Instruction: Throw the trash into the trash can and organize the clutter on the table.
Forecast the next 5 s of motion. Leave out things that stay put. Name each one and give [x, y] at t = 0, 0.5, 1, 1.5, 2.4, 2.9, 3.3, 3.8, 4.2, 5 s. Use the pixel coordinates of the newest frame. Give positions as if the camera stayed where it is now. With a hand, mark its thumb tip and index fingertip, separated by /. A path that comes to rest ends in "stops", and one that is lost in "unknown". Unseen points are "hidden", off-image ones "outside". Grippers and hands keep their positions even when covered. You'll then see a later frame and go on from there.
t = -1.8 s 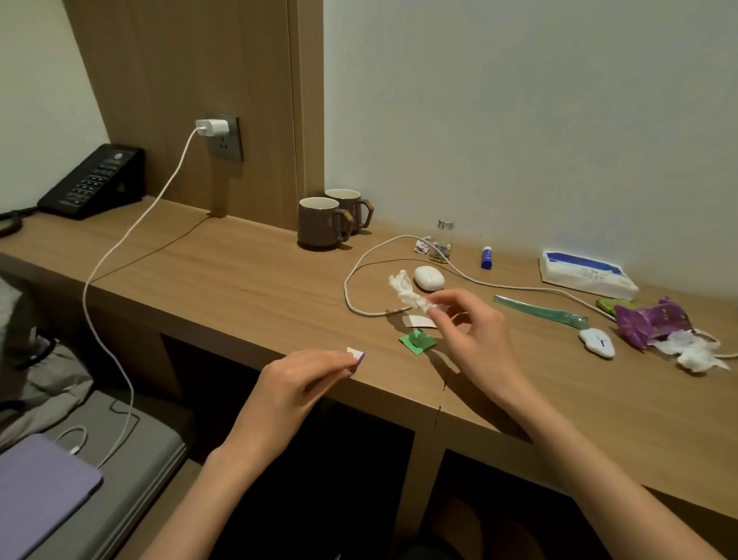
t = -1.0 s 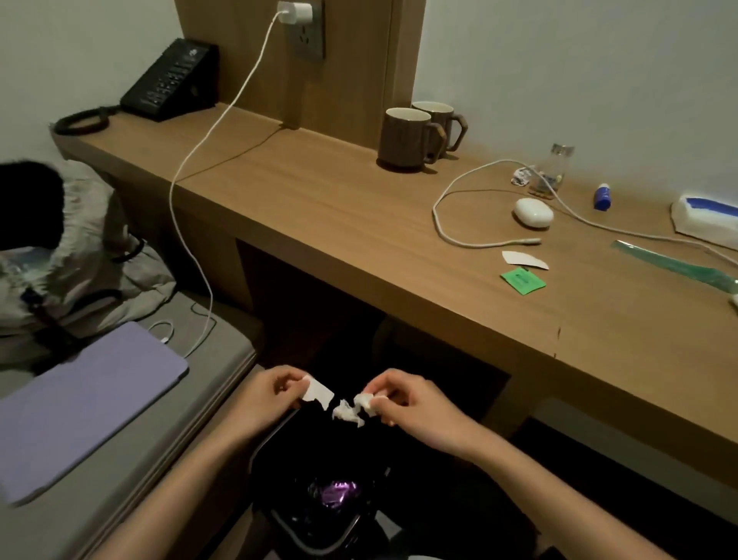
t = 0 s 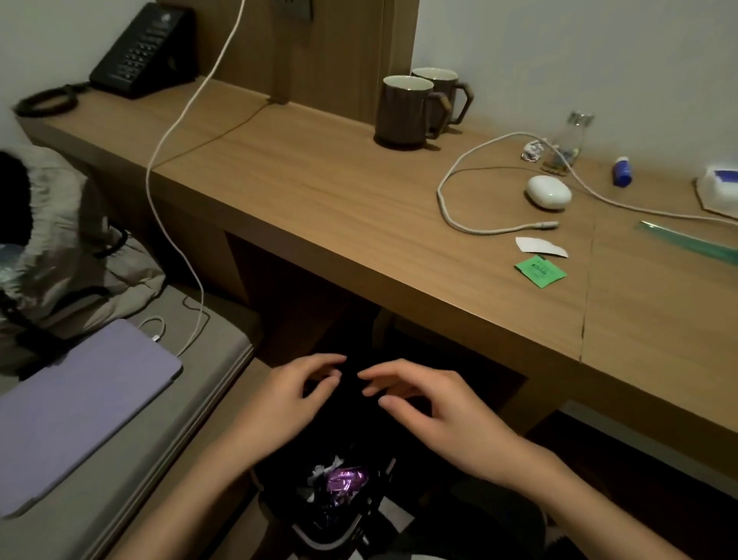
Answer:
green square sachet: [540, 271] [540, 271] [558, 274] [509, 303] [409, 327] [324, 427] [325, 480] [325, 480] hidden hidden
flat white paper strip: [541, 246] [541, 246] [542, 246] [590, 299] [524, 376] [368, 440] hidden hidden hidden hidden
left hand: [339, 376]/[351, 353] [494, 274]/[514, 243] [590, 346]/[570, 268] [500, 336]/[520, 300] [391, 317]/[399, 299] [318, 418]/[323, 416] [319, 444]/[319, 433] [355, 366]/[370, 351] [517, 262]/[548, 234] outside
right hand: [381, 396]/[358, 368] [587, 268]/[567, 239] [575, 264]/[550, 233] [606, 349]/[586, 283] [553, 378]/[536, 367] [379, 430]/[369, 424] [364, 443]/[358, 423] [398, 393]/[377, 363] [631, 309]/[609, 254] outside

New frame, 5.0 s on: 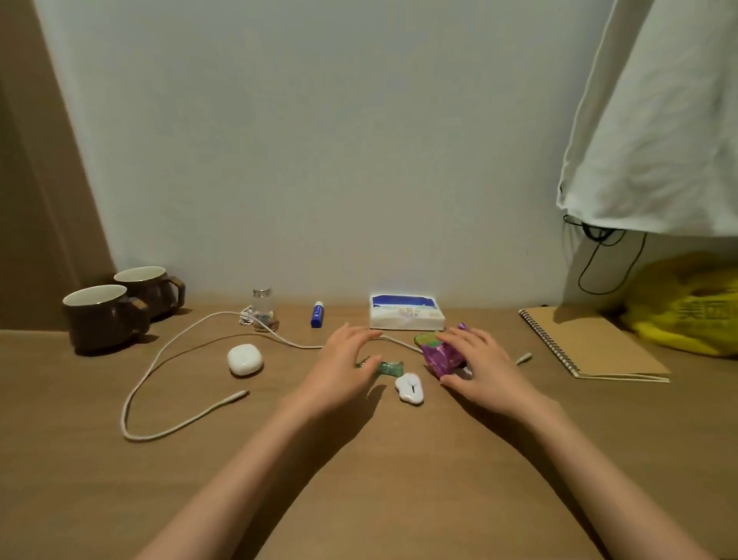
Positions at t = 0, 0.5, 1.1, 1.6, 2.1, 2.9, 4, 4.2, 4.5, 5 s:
purple wipes packet: [445, 354] [449, 350] [460, 342] [463, 312] [452, 310] [448, 309] [442, 306] stops
pack of green and yellow batteries: [427, 341] [427, 341] [427, 341] [427, 341] [427, 341] [427, 341] [415, 324] [382, 327] [354, 328] [341, 318]
left hand: [382, 353]/[382, 325] [370, 341]/[365, 325] [361, 346]/[356, 333] [362, 341]/[365, 331] [363, 339]/[367, 333] [364, 339]/[368, 334] [357, 323]/[363, 315] [367, 315]/[372, 315] [346, 318]/[350, 313] [320, 304]/[321, 299]
right hand: [437, 376]/[436, 330] [425, 365]/[439, 342] [439, 361]/[458, 322] [455, 338]/[456, 296] [452, 334]/[448, 285] [452, 322]/[452, 295] [402, 338]/[415, 308] [372, 345]/[382, 309] [351, 331]/[345, 297] [341, 324]/[335, 299]

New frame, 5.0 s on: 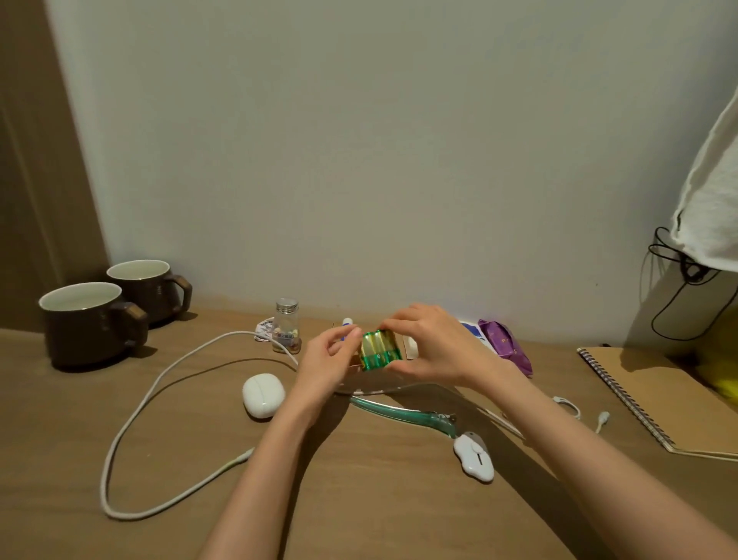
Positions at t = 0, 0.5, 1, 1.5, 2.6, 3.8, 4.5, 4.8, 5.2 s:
pack of green and yellow batteries: [382, 350] [383, 351] [378, 352] [384, 332] stops
white cloud-shaped mini cutter: [474, 456] [474, 456] [474, 456] [474, 456] [470, 454] [385, 326] [383, 323] stops
white earbud case: [264, 395] [264, 395] [264, 395] [264, 395] [264, 395] hidden [268, 397] [269, 396] [281, 376]
left hand: [359, 332]/[357, 323] [361, 364]/[371, 334] [358, 363]/[364, 343] [360, 363]/[365, 346] [382, 374]/[377, 360] [328, 328]/[331, 315] [255, 403]/[292, 362] [273, 413]/[291, 368] [290, 389]/[290, 355]
right hand: [384, 361]/[377, 326] [376, 357]/[383, 338] [384, 350]/[382, 338] [392, 325]/[399, 331] [451, 463]/[449, 424] [381, 331]/[377, 313] [384, 326]/[373, 312] [384, 320]/[380, 314] [391, 317]/[386, 308]

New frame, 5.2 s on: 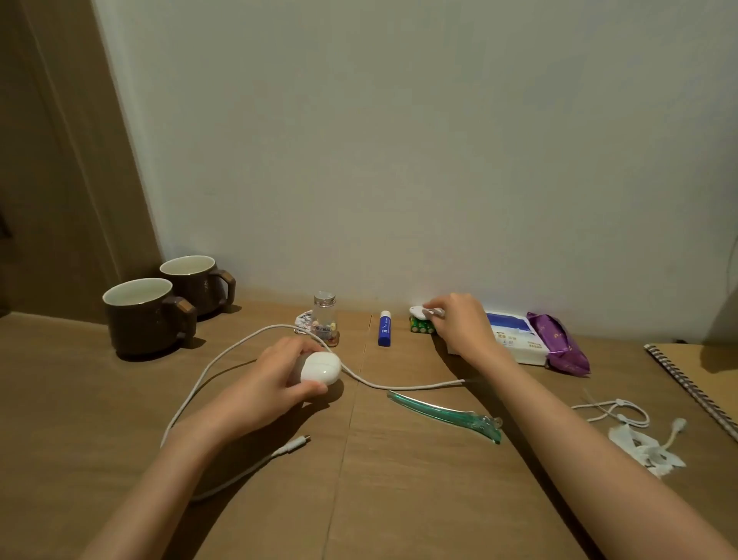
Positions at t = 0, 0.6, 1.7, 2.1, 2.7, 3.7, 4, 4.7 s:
white earbud case: [319, 369] [422, 339] [436, 337] [437, 335] [428, 337] stops
blue lip balm tube: [384, 329] [384, 329] [384, 329] [384, 329] [387, 325] [405, 325] stops
small glass bottle: [324, 320] [324, 320] [324, 320] [324, 320] [324, 320] [324, 320] [332, 317] [350, 311]
left hand: [329, 383]/[328, 349] [430, 349]/[416, 320] [447, 321]/[419, 289] [453, 326]/[436, 305] [396, 317]/[382, 310] [406, 334]/[403, 302] [365, 308]/[341, 270] [367, 311]/[352, 297]
right hand: [431, 310]/[426, 301] [532, 353]/[529, 333] [530, 357]/[552, 322] stops

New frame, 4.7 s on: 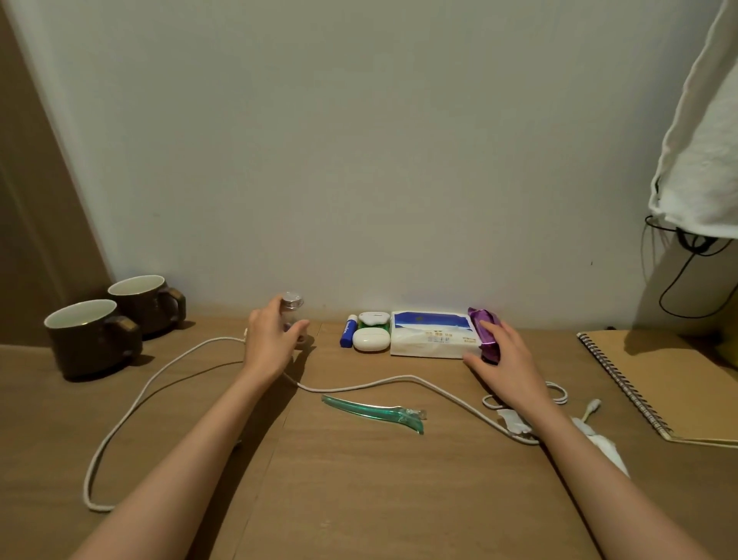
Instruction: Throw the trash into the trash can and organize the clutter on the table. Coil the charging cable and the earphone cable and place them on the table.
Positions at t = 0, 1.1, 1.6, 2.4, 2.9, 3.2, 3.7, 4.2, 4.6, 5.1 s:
small glass bottle: [292, 319] [335, 305] stops
long green hair clip: [375, 412] [375, 412] [375, 412] [392, 385] [425, 366] [425, 363] [438, 375] stops
white charging cable: [294, 383] [294, 383] [294, 383] [294, 383] [294, 383] [294, 383] [294, 383] [276, 431] [268, 449] [194, 526]
torn white tissue piece: [514, 421] [514, 421] [514, 421] [514, 421] [514, 421] [514, 421] [514, 421] [532, 420] [552, 422] [542, 431]
left hand: [308, 318]/[294, 306] [352, 305]/[323, 291] [342, 337]/[342, 320] [323, 387]/[337, 380] [328, 403]/[334, 400] [330, 405]/[332, 402] [366, 400]/[372, 370] [524, 448]/[528, 428] [479, 455]/[488, 453] [423, 385]/[437, 374]
right hand: [464, 352]/[483, 318] [462, 347]/[482, 319] [455, 326]/[467, 304] [410, 387]/[404, 376] [444, 366]/[442, 352] [443, 363]/[440, 350] [514, 388]/[501, 380] [567, 435]/[557, 415] [590, 402]/[581, 395] [551, 397]/[546, 392]

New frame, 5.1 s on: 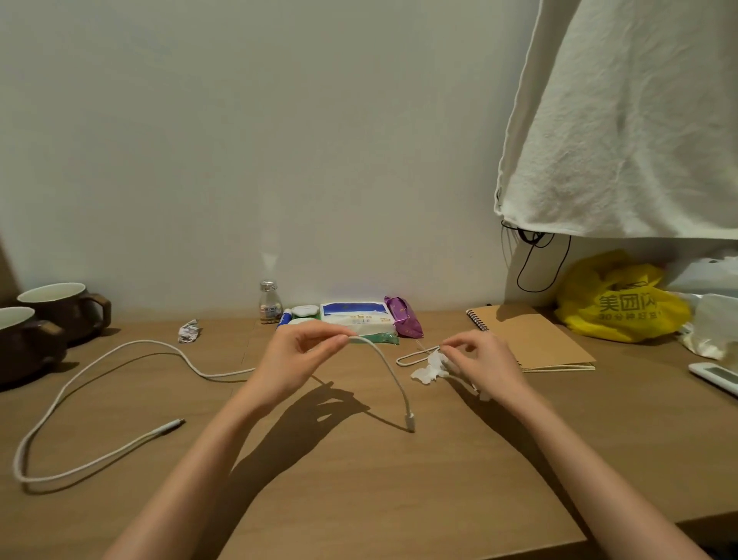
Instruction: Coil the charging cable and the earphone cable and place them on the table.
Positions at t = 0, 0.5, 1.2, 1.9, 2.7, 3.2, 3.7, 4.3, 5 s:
white charging cable: [208, 375] [193, 383] [181, 393] [209, 405] [253, 350] [320, 340] [332, 340] [365, 325] [359, 332]
torn white tissue piece: [434, 368] [420, 351] stops
left hand: [346, 339]/[356, 330] [329, 297]/[338, 289] [340, 339]/[350, 333] [347, 356]/[360, 354] [336, 351]/[339, 339] [328, 342]/[325, 331] [313, 328]/[313, 316] [318, 334]/[328, 329] [347, 343]/[354, 330]
right hand: [441, 348]/[439, 346] [371, 299]/[363, 320] [358, 293]/[349, 310] [361, 309]/[351, 315] [349, 337]/[339, 337] [340, 339]/[327, 356] [334, 350]/[322, 363] [372, 306]/[357, 306] [357, 318]/[346, 315]

